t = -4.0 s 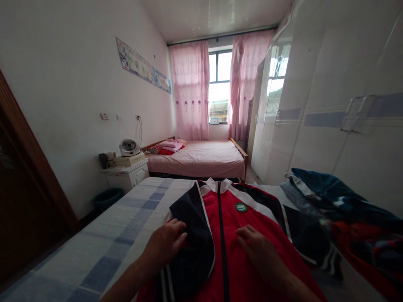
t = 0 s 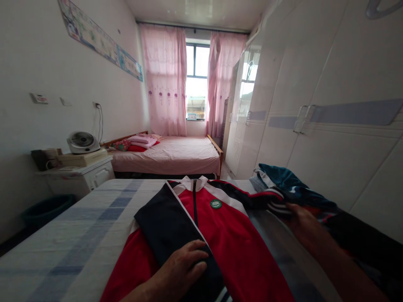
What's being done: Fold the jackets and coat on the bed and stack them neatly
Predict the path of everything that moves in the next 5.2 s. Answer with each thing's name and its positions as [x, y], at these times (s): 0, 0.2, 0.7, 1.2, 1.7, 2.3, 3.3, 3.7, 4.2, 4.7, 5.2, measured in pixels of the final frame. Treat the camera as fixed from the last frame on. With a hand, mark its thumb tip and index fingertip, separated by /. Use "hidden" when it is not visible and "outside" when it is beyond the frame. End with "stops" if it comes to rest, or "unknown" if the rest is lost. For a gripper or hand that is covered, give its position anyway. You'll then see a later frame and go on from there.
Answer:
red and navy track jacket: [201, 243] [200, 243] [192, 243] [189, 247] [193, 247] [192, 233] [195, 283] outside [191, 298] [217, 293] outside
left hand: [206, 264]/[214, 260] [191, 229]/[204, 237] [177, 239]/[183, 230] [169, 230]/[175, 223] [164, 250]/[165, 234] [165, 192]/[164, 188] unknown
right hand: [282, 201]/[277, 200] [241, 195]/[235, 189] [222, 237]/[218, 240] [231, 215]/[229, 203] [239, 218]/[234, 211] [219, 188]/[217, 182] [276, 281]/[269, 277] [281, 283]/[275, 264] [204, 240]/[204, 217] outside/[212, 272] [307, 279]/[290, 267]

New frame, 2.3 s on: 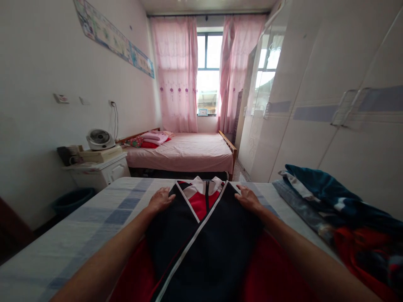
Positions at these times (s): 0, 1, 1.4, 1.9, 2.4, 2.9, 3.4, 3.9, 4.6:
red and navy track jacket: [205, 245] outside outside outside outside outside outside outside hidden
right hand: [236, 194]/[234, 185] outside outside [223, 272]/[222, 236] outside outside outside outside unknown

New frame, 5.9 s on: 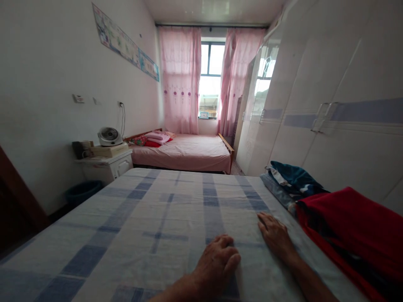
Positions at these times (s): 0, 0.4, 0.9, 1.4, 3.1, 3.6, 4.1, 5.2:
red and navy track jacket: [356, 235] [356, 235] [356, 235] [356, 235] hidden [267, 221] [257, 241] [186, 185]
left hand: [237, 255]/[242, 262] [236, 256]/[242, 260] [236, 259]/[240, 259] [234, 270]/[240, 257] [235, 271]/[240, 258] [223, 238]/[227, 223] [222, 219]/[228, 216] [184, 127]/[185, 136]

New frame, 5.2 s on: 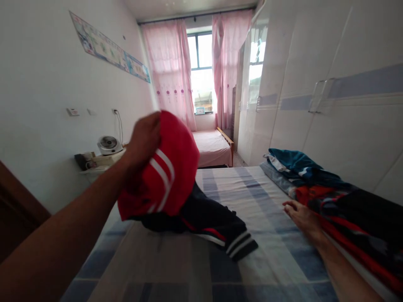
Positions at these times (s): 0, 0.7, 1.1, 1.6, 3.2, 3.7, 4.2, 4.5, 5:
red and navy track jacket: [169, 185] [170, 227] [151, 198] hidden [88, 229] stops
dark jacket with red lettering: [362, 218] [362, 218] [362, 218] [362, 218] hidden hidden [242, 221] [239, 229] [239, 231]
left hand: [166, 128]/[171, 136] [173, 218]/[176, 209] [120, 170]/[124, 167] unknown

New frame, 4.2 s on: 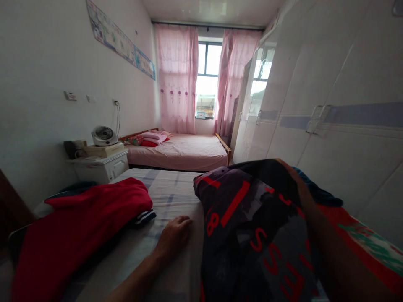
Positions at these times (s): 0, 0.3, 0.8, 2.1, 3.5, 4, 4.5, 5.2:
dark jacket with red lettering: [255, 231] [239, 238] [242, 239] [206, 221] hidden hidden [136, 204] [136, 204]
left hand: [187, 229]/[195, 222] [188, 220]/[194, 216] [215, 219]/[214, 221] [174, 178]/[172, 182] unknown
right hand: [273, 162]/[270, 170] [274, 210]/[271, 214] [272, 214]/[267, 217] [270, 215]/[267, 218] [270, 216]/[267, 218] [271, 216]/[267, 219] [329, 220]/[329, 219] unknown

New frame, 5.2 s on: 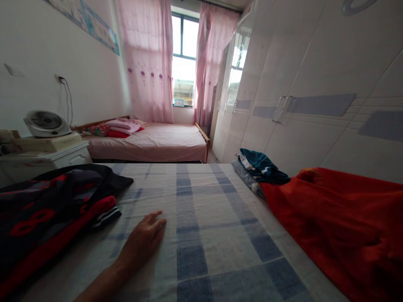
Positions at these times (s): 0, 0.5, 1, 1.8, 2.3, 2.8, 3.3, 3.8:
orange jacket with green and white print: hidden hidden [169, 250] [175, 230] [110, 224] [55, 219] [40, 211] [71, 199]
left hand: [162, 227]/[167, 222] [162, 227]/[167, 223] [140, 204]/[147, 204] [174, 164]/[171, 169] unknown

